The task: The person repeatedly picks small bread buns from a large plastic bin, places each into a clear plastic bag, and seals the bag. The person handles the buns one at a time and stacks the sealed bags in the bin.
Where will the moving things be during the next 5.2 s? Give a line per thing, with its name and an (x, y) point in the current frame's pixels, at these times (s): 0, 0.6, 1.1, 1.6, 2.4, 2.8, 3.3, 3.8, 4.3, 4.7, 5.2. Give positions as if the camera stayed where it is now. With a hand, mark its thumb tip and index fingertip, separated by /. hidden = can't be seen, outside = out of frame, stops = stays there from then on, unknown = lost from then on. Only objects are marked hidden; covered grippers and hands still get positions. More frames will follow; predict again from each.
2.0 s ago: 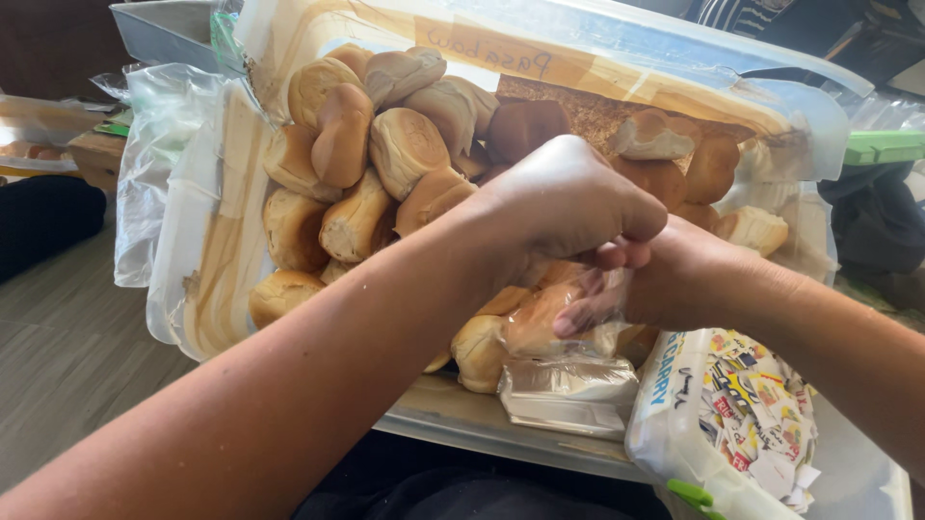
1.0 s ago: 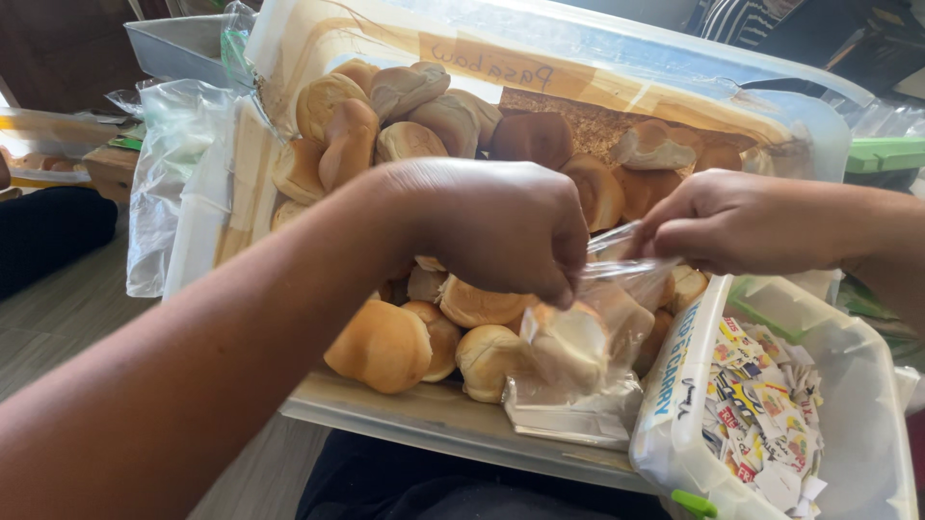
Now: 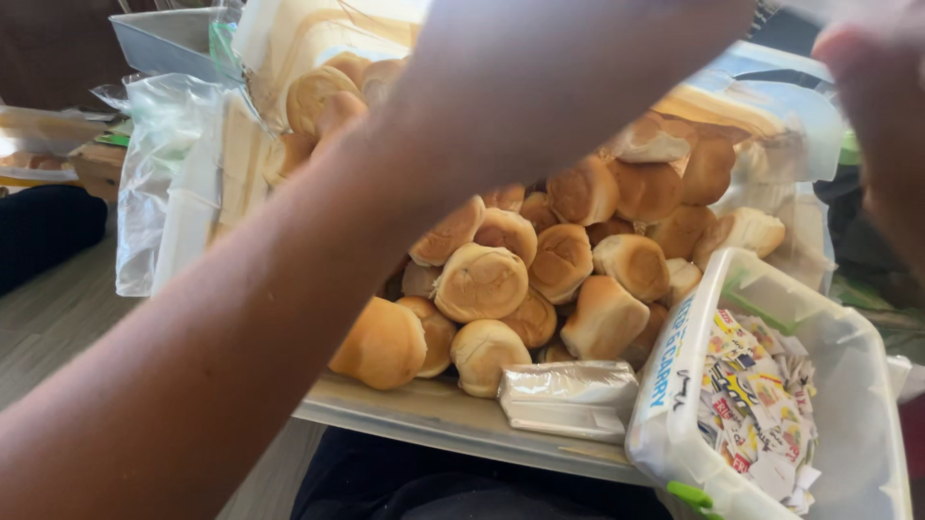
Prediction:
golden bread bun with pale side: (610, 311) (626, 282) (605, 392) (554, 442) (591, 367) (602, 385) (559, 395) (596, 405) (556, 401) (529, 376) (573, 352)
small clear plastic bag: (802, 9) (630, 274) (613, 388) (561, 423) (591, 361) (602, 376) (571, 392) (595, 397) (563, 394) (521, 384) (570, 355)
left hand: (642, 97)/(607, 92) (643, 291)/(596, 255) (609, 380)/(616, 365) (548, 358)/(547, 323) (573, 292)/(587, 293) (605, 298)/(620, 314) (547, 291)/(555, 309) (564, 321)/(552, 314) (560, 339)/(561, 329) (527, 284)/(514, 279) (554, 329)/(526, 341)
right hand: (767, 100)/(763, 105) (664, 201)/(656, 232) (608, 308)/(628, 296) (578, 374)/(560, 331) (590, 304)/(589, 274) (594, 249)/(588, 213) (574, 306)/(575, 299) (608, 338)/(571, 300) (565, 324)/(556, 309) (550, 302)/(551, 295) (608, 261)/(595, 251)

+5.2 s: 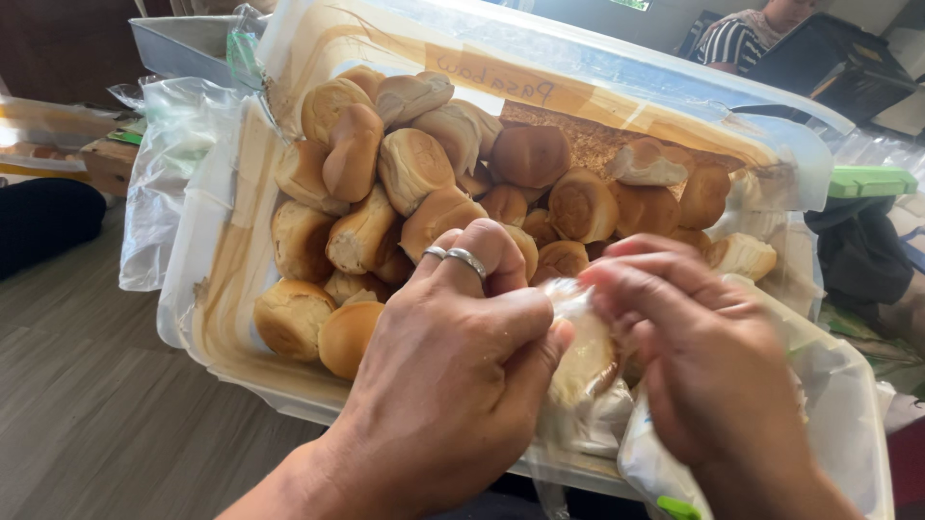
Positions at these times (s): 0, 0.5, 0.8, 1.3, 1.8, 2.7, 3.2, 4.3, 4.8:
golden bread bun with pale side: (578, 358) (563, 374) (567, 385) (575, 405) (551, 380) (544, 377) (549, 321) hidden hidden
small clear plastic bag: (575, 361) (563, 367) (551, 370) (557, 413) (548, 384) (548, 367) (553, 310) hidden hidden
left hand: (563, 334)/(535, 345) (568, 311)/(535, 338) (552, 311)/(526, 308) (556, 307)/(553, 349) (559, 333)/(526, 329) (535, 308)/(532, 287) (536, 304)/(543, 279) (563, 450)/(556, 412) (527, 337)/(539, 329)
right hand: (614, 273)/(601, 263) (579, 281)/(582, 284) (540, 309)/(534, 303) (577, 310)/(562, 303) (562, 353)/(573, 319) (569, 294)/(539, 303) (584, 270)/(601, 273) (724, 196)/(679, 170) (751, 253)/(727, 225)

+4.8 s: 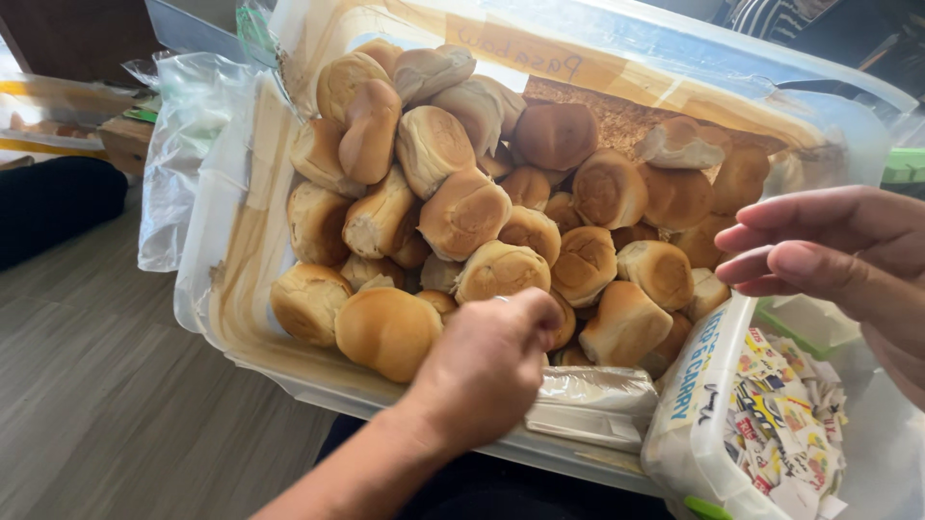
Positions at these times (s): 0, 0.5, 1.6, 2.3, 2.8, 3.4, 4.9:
crinkled clear plastic bag: hidden hidden (592, 367) (577, 256) (577, 279) (591, 262) (592, 261)
left hand: (540, 332)/(552, 324) (611, 437)/(626, 424) (558, 338)/(558, 347) (556, 183)/(534, 144) (550, 152)/(530, 82) (542, 168)/(550, 177) (564, 157)/(564, 184)
right hand: (788, 245)/(761, 214) (733, 386)/(725, 360) (753, 369)/(734, 333) (679, 279)/(684, 208) (658, 214)/(647, 186) (653, 171)/(645, 190) (643, 126)/(614, 183)

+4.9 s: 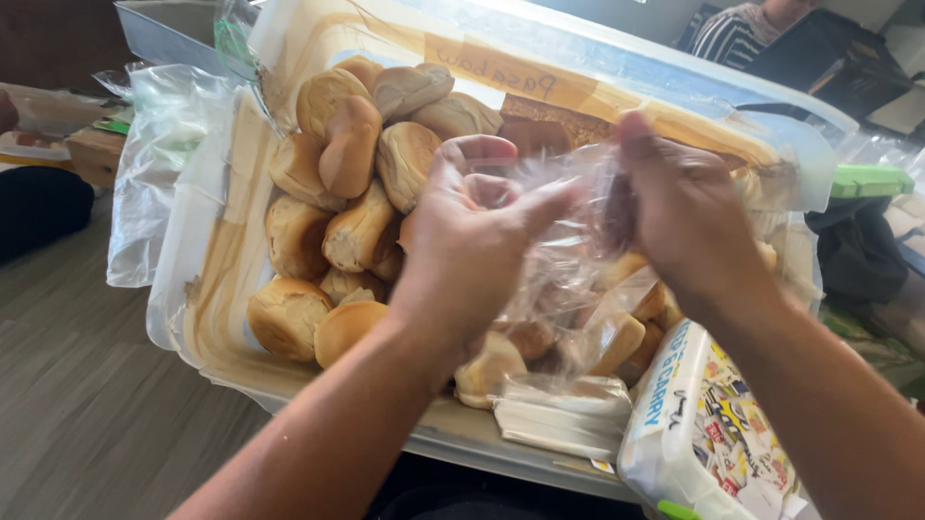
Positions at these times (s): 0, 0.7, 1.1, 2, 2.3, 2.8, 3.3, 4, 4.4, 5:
crinkled clear plastic bag: (571, 267) (555, 351) (617, 351) (667, 362) (646, 327) (575, 316) (504, 299) (550, 312) (522, 359) (564, 328)
round browned bread bun: (582, 201) (582, 201) (582, 201) (582, 201) (582, 201) (582, 201) (582, 201) (619, 202) (605, 250) (606, 256)
left hand: (543, 167)/(543, 192) (568, 204)/(571, 231) (570, 238)/(580, 276) (574, 280)/(586, 312) (554, 242)/(582, 266) (561, 253)/(533, 281) (482, 268)/(487, 273) (530, 280)/(533, 263) (556, 304)/(557, 276) (610, 256)/(577, 270)
right hand: (616, 137)/(590, 191) (654, 218)/(619, 243) (771, 263)/(707, 273) (800, 307)/(715, 305) (797, 259)/(711, 258) (660, 294)/(607, 280) (613, 190)/(627, 171) (619, 236)/(645, 137) (590, 300)/(610, 205) (607, 294)/(607, 175)

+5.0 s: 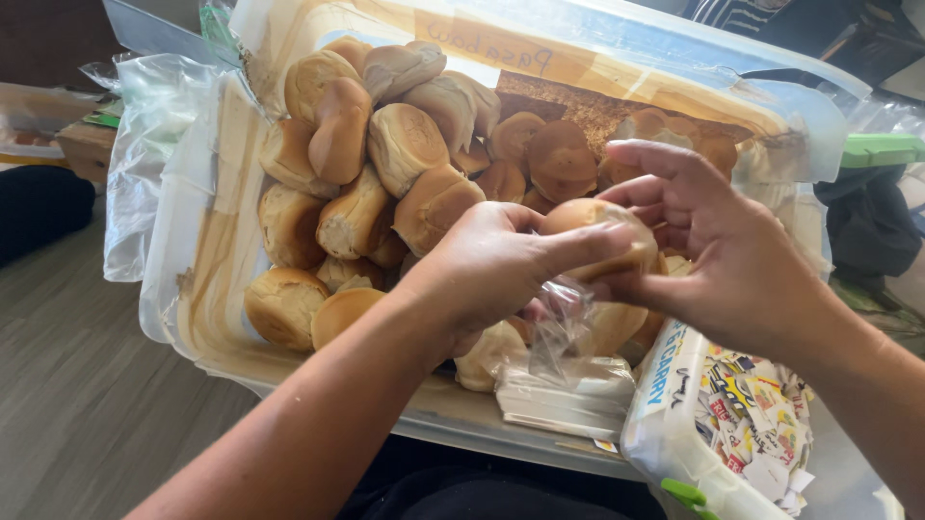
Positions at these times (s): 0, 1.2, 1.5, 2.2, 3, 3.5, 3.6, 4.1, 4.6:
crinkled clear plastic bag: (561, 318) (572, 247) (570, 261) (568, 355) (583, 353) (575, 360) (568, 353) (560, 351) (552, 354)
round browned bread bun: (597, 243) (573, 237) (553, 297) (561, 355) (582, 369) (568, 364) (561, 361) (554, 370) (542, 375)
small printed paper label: hidden hidden hidden hidden (742, 335) hidden hidden hidden (551, 401)
left hand: (605, 242)/(574, 259) (587, 254)/(546, 226) (551, 233)/(521, 232) (612, 272)/(606, 281) (631, 288)/(618, 293) (634, 278)/(622, 285) (631, 278)/(617, 285) (607, 278)/(598, 286) (592, 285)/(583, 283)
right hand: (604, 282)/(602, 160) (646, 220)/(632, 226) (668, 206)/(654, 218) (718, 366)/(706, 341) (756, 331)/(757, 331) (640, 289)/(621, 284) (620, 304)/(602, 296) (587, 334)/(579, 319) (620, 314)/(597, 310)

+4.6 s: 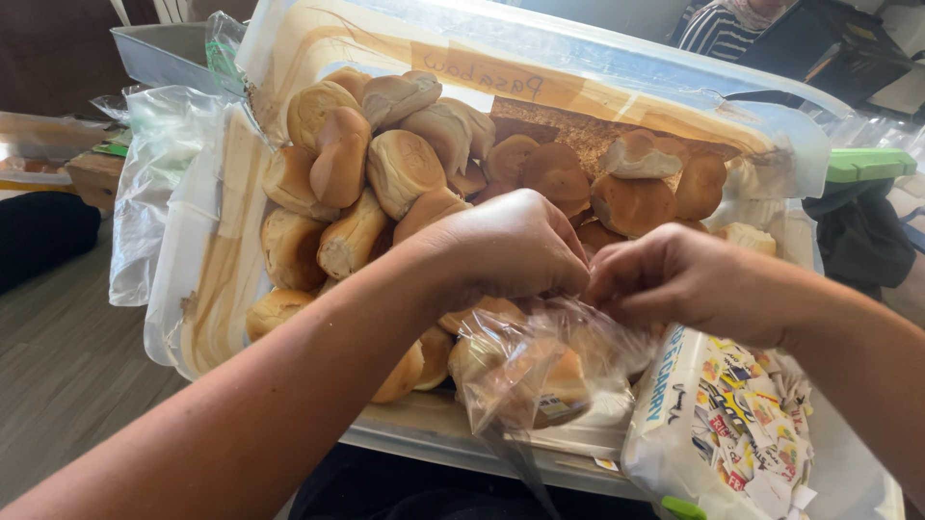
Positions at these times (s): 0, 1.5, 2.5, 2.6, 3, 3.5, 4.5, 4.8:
crinkled clear plastic bag: (549, 361) (614, 325) (631, 272) (643, 264) (572, 370) (589, 344) (589, 361) (583, 368)
round browned bread bun: (538, 380) (582, 373) (638, 265) (639, 261) (628, 288) (614, 322) (616, 353) (619, 359)
small printed paper label: (549, 407) (540, 366) (569, 275) hidden hidden hidden hidden hidden
left hand: (585, 293)/(577, 291) (602, 296)/(578, 285) (642, 257)/(570, 224) (634, 286)/(596, 240) (660, 377)/(675, 357) (597, 273)/(614, 256) (613, 265)/(619, 275) (595, 266)/(617, 264)
right hand: (615, 321)/(592, 318) (696, 322)/(695, 312) (714, 232)/(711, 225) (696, 225)/(688, 250) (607, 263)/(624, 245) (638, 246)/(660, 234) (643, 281)/(628, 215) (638, 275)/(606, 221)

